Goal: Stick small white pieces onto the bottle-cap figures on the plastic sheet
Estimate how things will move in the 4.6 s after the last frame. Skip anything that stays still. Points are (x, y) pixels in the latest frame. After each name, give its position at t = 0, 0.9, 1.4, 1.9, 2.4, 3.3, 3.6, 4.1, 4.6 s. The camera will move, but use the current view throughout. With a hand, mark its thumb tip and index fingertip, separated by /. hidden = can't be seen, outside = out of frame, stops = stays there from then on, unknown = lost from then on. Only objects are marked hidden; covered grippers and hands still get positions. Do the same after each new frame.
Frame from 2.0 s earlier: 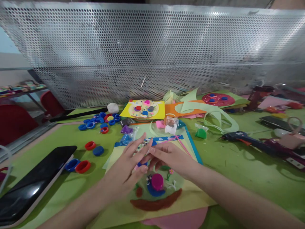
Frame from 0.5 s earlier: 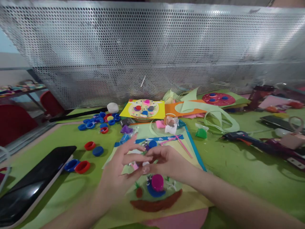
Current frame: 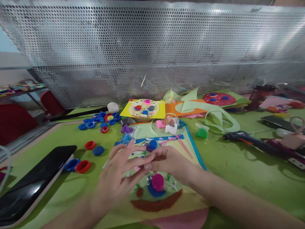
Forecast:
left hand: (147, 163)/(153, 157) (144, 163)/(150, 156) (144, 165)/(150, 162) (153, 176)/(151, 150) (146, 170)/(152, 165) (149, 168)/(149, 157) (151, 168)/(147, 149) (148, 162)/(149, 157) (148, 155)/(138, 135)
right hand: (143, 171)/(144, 165) (142, 171)/(141, 165) (141, 177)/(142, 172) (141, 172)/(140, 170) (142, 179)/(143, 173) (142, 170)/(140, 168) (144, 170)/(147, 171) (144, 165)/(141, 167) (145, 166)/(138, 153)

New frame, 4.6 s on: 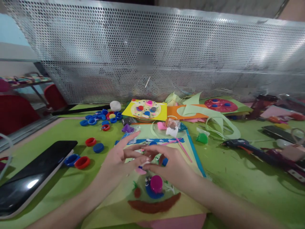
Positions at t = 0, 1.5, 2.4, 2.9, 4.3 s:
small white clay piece: (146, 163) (148, 153) (150, 162) (150, 163) (145, 160)
left hand: (149, 155)/(140, 135) (148, 150)/(135, 131) (152, 160)/(146, 136) (152, 160)/(151, 145) (144, 148)/(137, 131)
right hand: (145, 166)/(139, 153) (149, 162)/(146, 155) (143, 166)/(139, 175) (141, 169)/(138, 174) (143, 165)/(141, 176)

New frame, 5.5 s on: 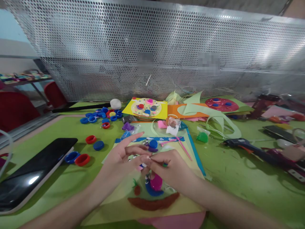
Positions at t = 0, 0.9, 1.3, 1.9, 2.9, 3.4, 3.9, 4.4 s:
small white clay piece: (147, 158) (148, 156) (149, 153) (154, 145) (152, 150) (150, 154) (148, 155) (148, 158)
left hand: (150, 152)/(142, 134) (146, 148)/(136, 128) (150, 149)/(139, 132) (143, 142)/(133, 128) (149, 153)/(140, 132) (151, 157)/(141, 134) (151, 155)/(140, 135) (152, 162)/(140, 134)
right hand: (144, 160)/(142, 174) (147, 155)/(145, 173) (147, 150)/(141, 165) (156, 146)/(156, 152) (155, 150)/(154, 155) (151, 154)/(155, 164) (146, 158)/(143, 155) (148, 155)/(144, 157)

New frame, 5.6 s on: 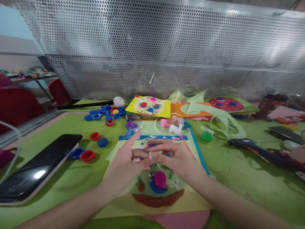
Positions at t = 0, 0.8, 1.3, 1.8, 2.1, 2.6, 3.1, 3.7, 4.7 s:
small white clay piece: (152, 155) (157, 149) (155, 155) (156, 154) (153, 154) (151, 159) (152, 158) (155, 161) (148, 149)
left hand: (159, 156)/(139, 131) (156, 153)/(136, 126) (158, 155)/(137, 131) (157, 156)/(137, 130) (157, 156)/(138, 132) (160, 158)/(141, 134) (160, 158)/(140, 133) (160, 163)/(140, 133) (155, 150)/(143, 132)
right hand: (150, 154)/(147, 152) (156, 146)/(156, 148) (152, 150)/(152, 152) (154, 149)/(154, 151) (151, 151)/(151, 154) (148, 157)/(148, 159) (150, 154)/(150, 159) (150, 154)/(153, 160) (149, 158)/(152, 162)

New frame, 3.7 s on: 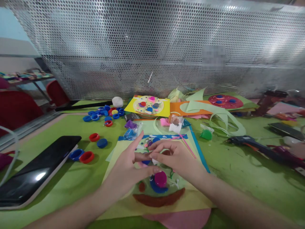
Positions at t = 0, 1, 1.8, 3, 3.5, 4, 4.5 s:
small white clay piece: (155, 161) (148, 150) (150, 155) (151, 155) stops
left hand: (160, 163)/(139, 133) (155, 150)/(143, 132) (151, 147)/(140, 131) (147, 144)/(140, 129) (143, 152)/(140, 125) (143, 149)/(149, 146) (144, 149)/(152, 143)
right hand: (150, 155)/(153, 160) (149, 158)/(152, 163) (148, 159)/(149, 168) (147, 159)/(143, 169) (150, 156)/(144, 166) (149, 156)/(148, 170) (149, 157)/(146, 168)

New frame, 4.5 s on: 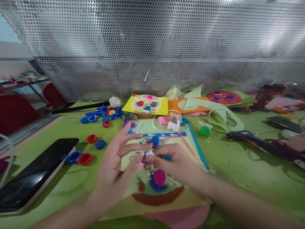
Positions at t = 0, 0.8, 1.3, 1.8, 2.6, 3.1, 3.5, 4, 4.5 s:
small white clay piece: (150, 153) (150, 154) (149, 158) (149, 159) (149, 155) (153, 151) (154, 150) (156, 154) (156, 145)
left hand: (140, 149)/(148, 143) (151, 152)/(138, 130) (149, 148)/(140, 130) (143, 141)/(144, 134) (149, 148)/(142, 136) (135, 136)/(145, 134) (136, 135)/(148, 138) (136, 137)/(149, 137) (130, 136)/(142, 135)
right hand: (146, 157)/(144, 167) (146, 157)/(146, 168) (144, 163)/(146, 164) (148, 154)/(150, 167) (154, 143)/(154, 165) (147, 151)/(151, 160) (149, 150)/(151, 157) (150, 145)/(154, 158) (149, 148)/(153, 157)

